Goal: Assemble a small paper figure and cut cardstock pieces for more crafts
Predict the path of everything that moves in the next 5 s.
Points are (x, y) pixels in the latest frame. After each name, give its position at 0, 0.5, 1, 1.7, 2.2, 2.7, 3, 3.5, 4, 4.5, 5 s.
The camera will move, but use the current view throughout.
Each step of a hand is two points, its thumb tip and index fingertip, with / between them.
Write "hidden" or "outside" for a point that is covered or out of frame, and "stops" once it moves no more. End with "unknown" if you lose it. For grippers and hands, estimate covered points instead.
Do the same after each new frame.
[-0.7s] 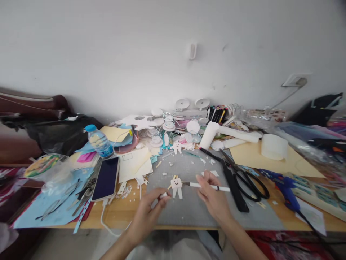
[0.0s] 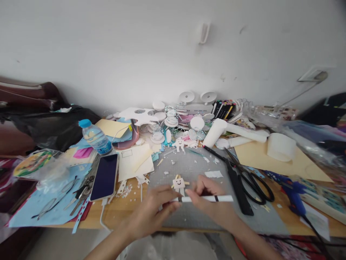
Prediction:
small white paper figure with smiley face and yellow limbs: (178, 184) (178, 184) (180, 184) (183, 145) stops
white marker pen: (208, 199) (202, 176) (204, 160) stops
white marker cap: (178, 199) (192, 187) (202, 167) stops
yellow paper strip with uneven edge: (142, 160) (142, 160) (142, 160) (142, 160) (147, 160) (185, 182) (185, 183) (182, 181) (191, 178) (191, 178) (194, 171)
large yellow cardstock sheet: (114, 129) (114, 129) (114, 129) (114, 129) (114, 129) (114, 129) (114, 129) (114, 129) (108, 127) (104, 126) (127, 147)
left hand: (180, 202)/(184, 205) (193, 200)/(191, 219) (176, 187)/(179, 179) (184, 152)/(182, 141) (143, 165)/(144, 162) (174, 183)/(171, 184) (162, 169)/(162, 182) (162, 168)/(164, 177) (127, 128)/(125, 121) (130, 127)/(125, 124) unknown
right hand: (188, 188)/(204, 198) (191, 177)/(199, 189) (207, 178)/(209, 172) (208, 184)/(207, 178) (207, 184)/(205, 178) (195, 179)/(195, 188) (205, 179)/(207, 196) (193, 182)/(193, 189) (202, 183)/(200, 185) (201, 183)/(198, 185) (204, 182)/(200, 181)

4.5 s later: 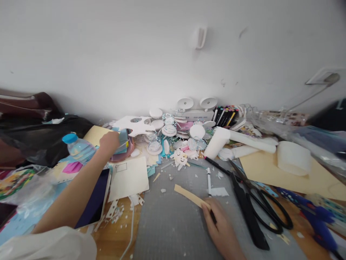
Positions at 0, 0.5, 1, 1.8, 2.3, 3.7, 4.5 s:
yellow paper strip with uneven edge: (192, 197) (196, 189) hidden hidden (210, 178) stops
large yellow cardstock sheet: (98, 136) (121, 161) (148, 192) (179, 198) (175, 238) (180, 240) (180, 232)
black utility knife: (249, 213) (249, 213) (249, 213) (249, 213) (249, 213) hidden (244, 228)
right hand: (204, 207)/(200, 208) (207, 205)/(202, 203) (218, 208)/(211, 200) (250, 226)/(215, 203) (196, 208)/(192, 202) unknown

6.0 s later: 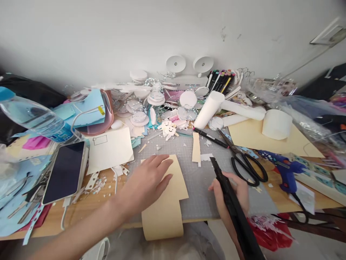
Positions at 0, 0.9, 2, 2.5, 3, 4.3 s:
yellow paper strip with uneven edge: (196, 147) (167, 163) (170, 181) (170, 179) (171, 178) (169, 181)
black utility knife: (234, 209) (228, 215) (214, 211) (213, 207) (209, 200) (215, 206)
left hand: (170, 173)/(175, 162) (169, 162)/(165, 150) (175, 199)/(170, 169) (176, 199)/(168, 168) stops
right hand: (214, 180)/(222, 173) (201, 187)/(199, 176) (191, 194)/(184, 187) (189, 192)/(184, 188) (188, 186)/(187, 183) (189, 186)/(188, 177)

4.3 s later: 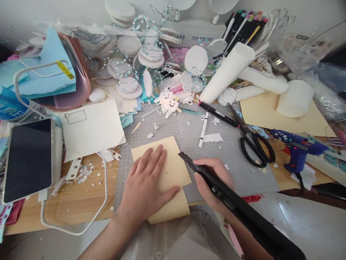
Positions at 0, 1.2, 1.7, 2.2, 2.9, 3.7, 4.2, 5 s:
yellow paper strip with uneven edge: (169, 166) (145, 139) (143, 138) (142, 137) (142, 137) (142, 137) (142, 137) (129, 134)
black utility knife: (235, 204) (247, 201) (227, 216) (210, 216) (208, 221) (212, 232) (213, 237) hidden
left hand: (175, 183)/(166, 151) (172, 178)/(163, 149) (170, 174)/(168, 150) stops
right hand: (195, 173)/(195, 164) (208, 166)/(209, 158) (191, 181)/(189, 171) (185, 181)/(178, 173) (188, 188)/(181, 180) (192, 201)/(185, 193) (197, 208)/(189, 201) unknown

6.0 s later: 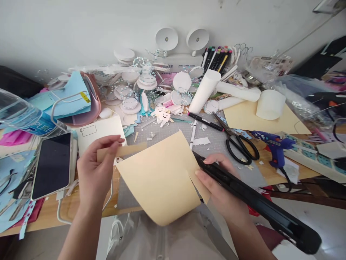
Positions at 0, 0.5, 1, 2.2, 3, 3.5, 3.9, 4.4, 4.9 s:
large yellow cardstock sheet: (161, 177) (154, 163) (146, 146) (148, 147) (147, 148) (148, 149) (148, 149) (147, 150) (147, 158)
black utility knife: (254, 200) (262, 200) (267, 197) (192, 189) (192, 198) (198, 209) (205, 227) (263, 224) (203, 149)
right hand: (198, 169)/(206, 166) (226, 157)/(223, 150) (241, 163)/(250, 161) (183, 185)/(178, 172) (184, 190)/(173, 177) (189, 200)/(179, 188) (196, 209)/(184, 201) (235, 208)/(234, 197) (201, 136)/(195, 130)

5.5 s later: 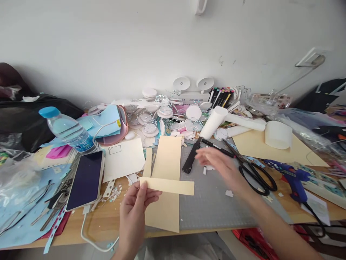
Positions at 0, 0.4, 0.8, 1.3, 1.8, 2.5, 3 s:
large yellow cardstock sheet: (165, 176) (167, 174) (162, 161) (162, 164) stops
black utility knife: (191, 155) (191, 155) (191, 155) (191, 156) (251, 203) (218, 222) hidden
straight yellow cardstock strip: (168, 186) (184, 184) (191, 195) (192, 194) (191, 190) stops
left hand: (148, 182)/(149, 184) (177, 222)/(173, 194) (169, 202)/(164, 181) (188, 234)/(190, 210) (182, 229)/(186, 201) (187, 229)/(188, 202) (188, 226)/(188, 207)
right hand: (206, 156)/(194, 153) (201, 182)/(207, 194) (206, 190)/(210, 196) (197, 156)/(190, 153) (236, 195)/(243, 189) (205, 217)/(203, 197) unknown

